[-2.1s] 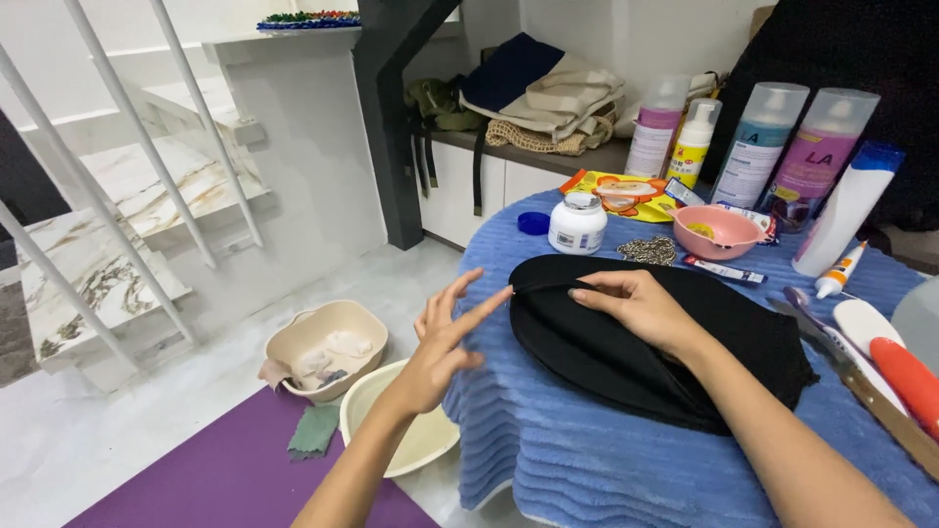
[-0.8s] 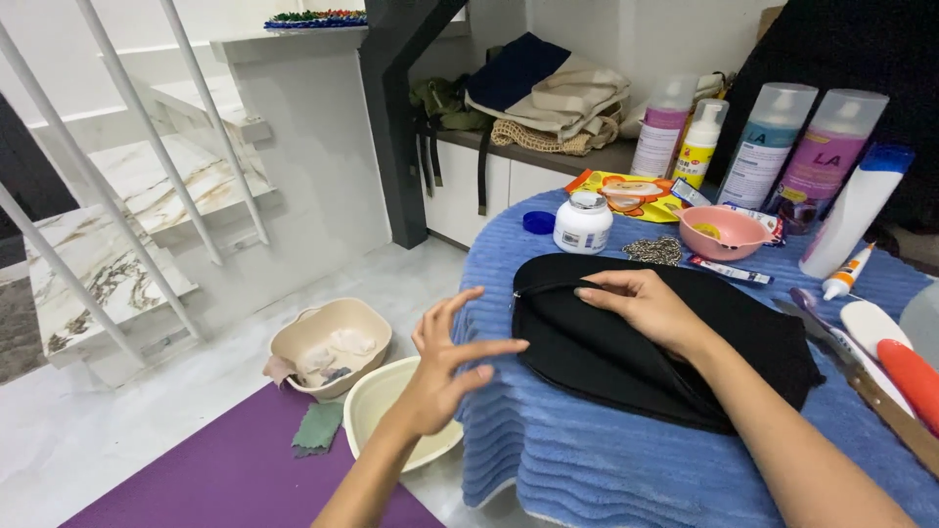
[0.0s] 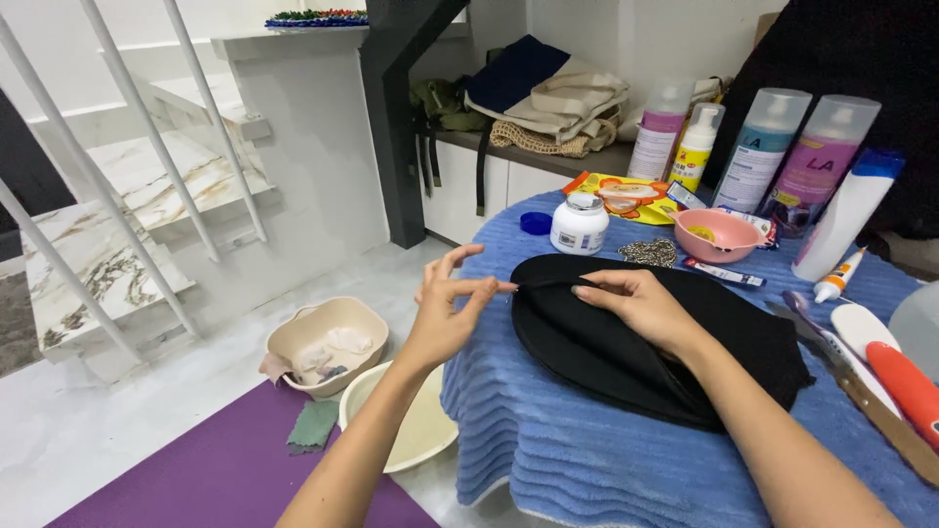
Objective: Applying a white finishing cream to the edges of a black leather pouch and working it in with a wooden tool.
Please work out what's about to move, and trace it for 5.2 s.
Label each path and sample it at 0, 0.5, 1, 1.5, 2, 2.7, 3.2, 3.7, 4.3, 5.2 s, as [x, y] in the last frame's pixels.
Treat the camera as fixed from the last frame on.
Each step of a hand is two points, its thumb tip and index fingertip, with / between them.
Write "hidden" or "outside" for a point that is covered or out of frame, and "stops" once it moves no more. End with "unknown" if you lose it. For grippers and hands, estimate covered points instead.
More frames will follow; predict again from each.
left hand: [497, 284]/[513, 287] [488, 338]/[522, 332] [480, 332]/[516, 321] [493, 356]/[521, 335] [521, 348]/[527, 344] [504, 355]/[551, 359] [509, 348]/[535, 317] [531, 357]/[531, 336] [546, 373]/[551, 365] [552, 369]/[559, 372]

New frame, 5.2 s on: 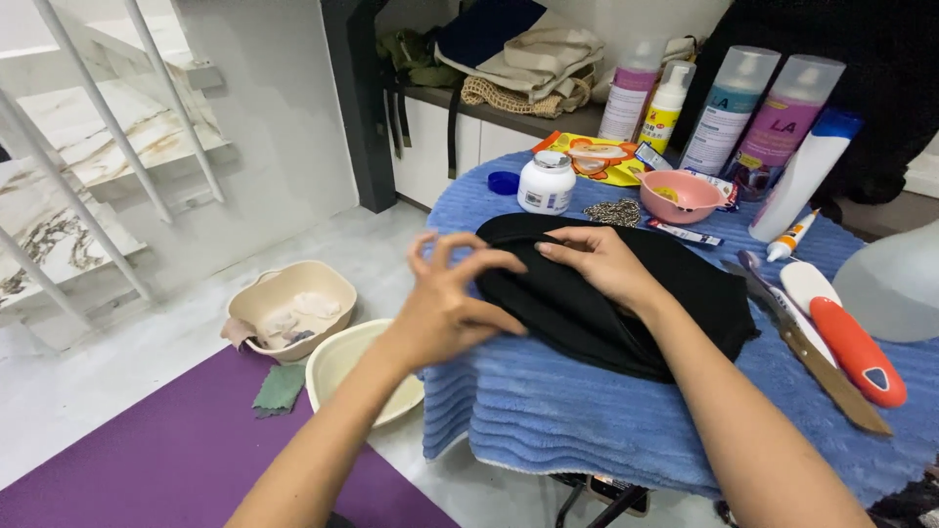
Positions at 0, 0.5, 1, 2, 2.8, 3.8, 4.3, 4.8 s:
left hand: [512, 325]/[518, 326] [514, 321]/[510, 318] [534, 321]/[534, 316] [563, 141]/[541, 168] [569, 126]/[538, 161] [534, 188]/[521, 181] [496, 312]/[496, 300] [566, 336]/[565, 333]

